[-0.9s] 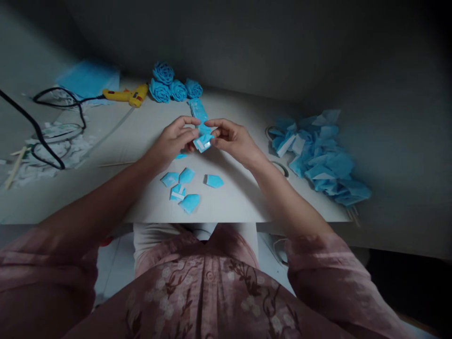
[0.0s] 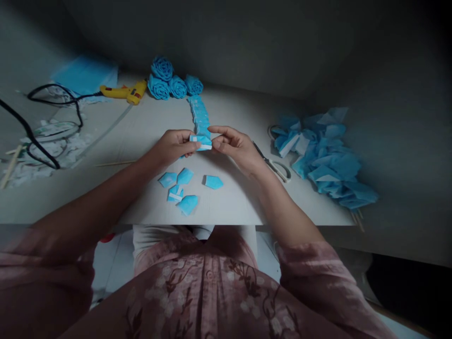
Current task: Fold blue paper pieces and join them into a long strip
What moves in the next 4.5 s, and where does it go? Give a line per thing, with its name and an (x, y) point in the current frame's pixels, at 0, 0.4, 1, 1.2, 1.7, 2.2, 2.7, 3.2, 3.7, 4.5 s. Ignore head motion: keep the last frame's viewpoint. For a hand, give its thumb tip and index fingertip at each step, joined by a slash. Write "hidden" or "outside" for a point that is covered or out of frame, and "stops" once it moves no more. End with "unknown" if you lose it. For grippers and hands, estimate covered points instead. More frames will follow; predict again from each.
blue paper petal: (201, 142) (204, 141) (204, 136) (205, 136) (204, 136) (204, 136) (204, 136) (204, 135) (218, 124) (208, 130)
white tape backing strip: (203, 147) (204, 145) (207, 141) hidden hidden hidden hidden (204, 143) (178, 114) hidden
white tape backing strip: hidden hidden hidden hidden hidden hidden hidden hidden (214, 120) (204, 128)
left hand: (202, 147)/(195, 149) (203, 136)/(195, 140) (201, 145)/(203, 147) (202, 146)/(202, 148) (201, 148)/(199, 149) (201, 149)/(200, 150) (197, 148)/(200, 150) (196, 146)/(199, 149) (165, 122)/(170, 120) (118, 106)/(117, 98)
right hand: (210, 143)/(206, 131) (211, 142)/(207, 128) (206, 139)/(208, 123) (205, 139)/(207, 124) (206, 145)/(203, 126) (206, 144)/(204, 125) (208, 144)/(204, 127) (207, 142)/(206, 125) (224, 125)/(223, 120) (218, 134)/(217, 128)

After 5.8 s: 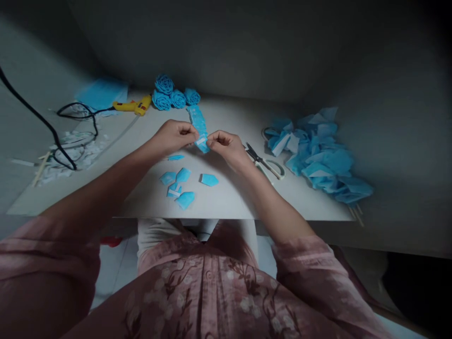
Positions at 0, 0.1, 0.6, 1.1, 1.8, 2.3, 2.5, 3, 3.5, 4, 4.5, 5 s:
white tape backing strip: (201, 141) (203, 138) hidden hidden (203, 136) (206, 134) (205, 136) (205, 143) (205, 142) (203, 138) (205, 136) hidden
left hand: (196, 137)/(196, 140) (195, 130)/(195, 133) (202, 135)/(206, 136) (201, 138)/(204, 141) (198, 135)/(200, 138) (198, 124)/(197, 129) (203, 134)/(197, 140) (204, 142)/(199, 145) (204, 139)/(197, 143) (201, 137)/(195, 144) (194, 121)/(192, 133) (199, 138)/(201, 141)
right hand: (204, 142)/(207, 144) (206, 139)/(208, 142) (209, 136)/(212, 140) (208, 141)/(210, 144) (206, 138)/(208, 141) (210, 135)/(211, 137) (207, 136)/(208, 137) (203, 141)/(202, 129) (208, 136)/(204, 128) (205, 139)/(207, 143) (209, 137)/(211, 141) (206, 140)/(208, 145)

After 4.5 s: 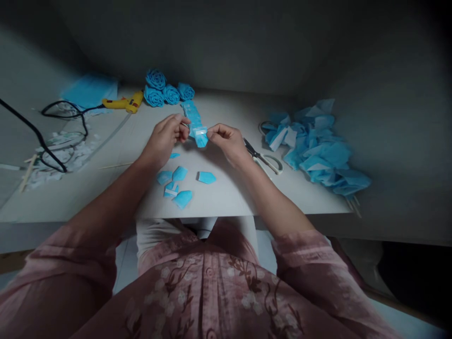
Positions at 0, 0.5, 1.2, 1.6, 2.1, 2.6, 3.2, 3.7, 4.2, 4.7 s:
white tape backing strip: (201, 133) hidden hidden hidden hidden hidden hidden (196, 137) (129, 95) hidden
left hand: (188, 117)/(187, 130) (194, 135)/(196, 137) (193, 136)/(196, 139) (194, 136)/(196, 141) (195, 136)/(197, 140) (195, 137)/(195, 142) (195, 136)/(196, 140) (192, 135)/(192, 138) (120, 100)/(121, 100) (83, 115)/(79, 110)

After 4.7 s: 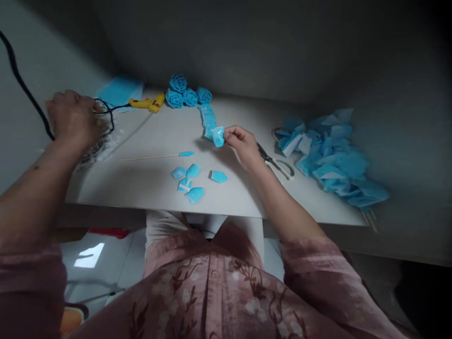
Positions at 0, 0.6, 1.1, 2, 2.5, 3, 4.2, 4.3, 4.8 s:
blue paper petal: (218, 137) (214, 141) (215, 131) (215, 155) (215, 155) (213, 144) (216, 141) (215, 142) (211, 148)
left hand: (116, 111)/(112, 107) (209, 133)/(209, 137) (207, 122)/(209, 129) (205, 129)/(200, 139) (213, 133)/(205, 136) (211, 133)/(207, 136) (213, 121)/(212, 136) (213, 124)/(212, 136) (206, 125)/(203, 129)
right hand: (221, 133)/(224, 136) (215, 134)/(217, 132) (219, 126)/(225, 132) (217, 152)/(219, 154) (217, 152)/(220, 155) (217, 141)/(221, 146) (221, 141)/(224, 144) (220, 141)/(223, 145) (220, 144)/(220, 148)

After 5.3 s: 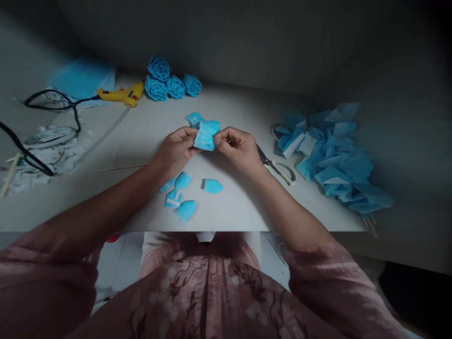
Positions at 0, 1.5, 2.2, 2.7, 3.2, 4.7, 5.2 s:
blue paper petal: (205, 141) (208, 142) (210, 150) (213, 150) (216, 147) (205, 162) (205, 162)
left hand: (204, 131)/(197, 135) (202, 129)/(197, 137) (211, 143)/(202, 146) (211, 140)/(202, 146) (205, 136)/(202, 143) (173, 110)/(176, 116) (172, 123)/(180, 126)
right hand: (214, 141)/(216, 146) (216, 126)/(214, 125) (204, 141)/(210, 118) (207, 139)/(210, 120) (214, 138)/(215, 120) (229, 136)/(221, 124) (213, 170)/(216, 169)

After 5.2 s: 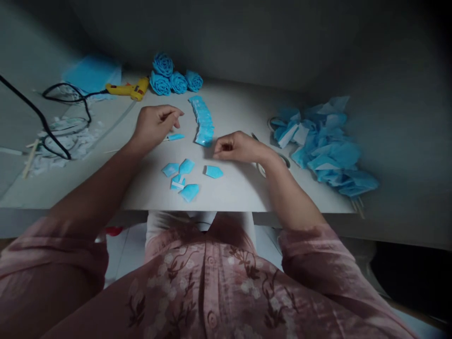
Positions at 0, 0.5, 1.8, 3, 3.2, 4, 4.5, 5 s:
blue paper petal: (213, 171) (212, 171) (206, 140) (201, 137) (201, 136) (206, 139) stops
left hand: (177, 113)/(184, 117) (196, 130)/(199, 133) (205, 135)/(197, 145) (203, 136)/(195, 140) (205, 135)/(195, 139) (202, 139)/(201, 139) (202, 139)/(200, 140) (198, 139)/(200, 141)
right hand: (215, 157)/(217, 157) (220, 176)/(216, 173) (201, 142)/(212, 145) (201, 137)/(211, 144) (201, 136)/(211, 143) (202, 131)/(209, 138) (204, 136)/(209, 141) (206, 139)/(209, 143)

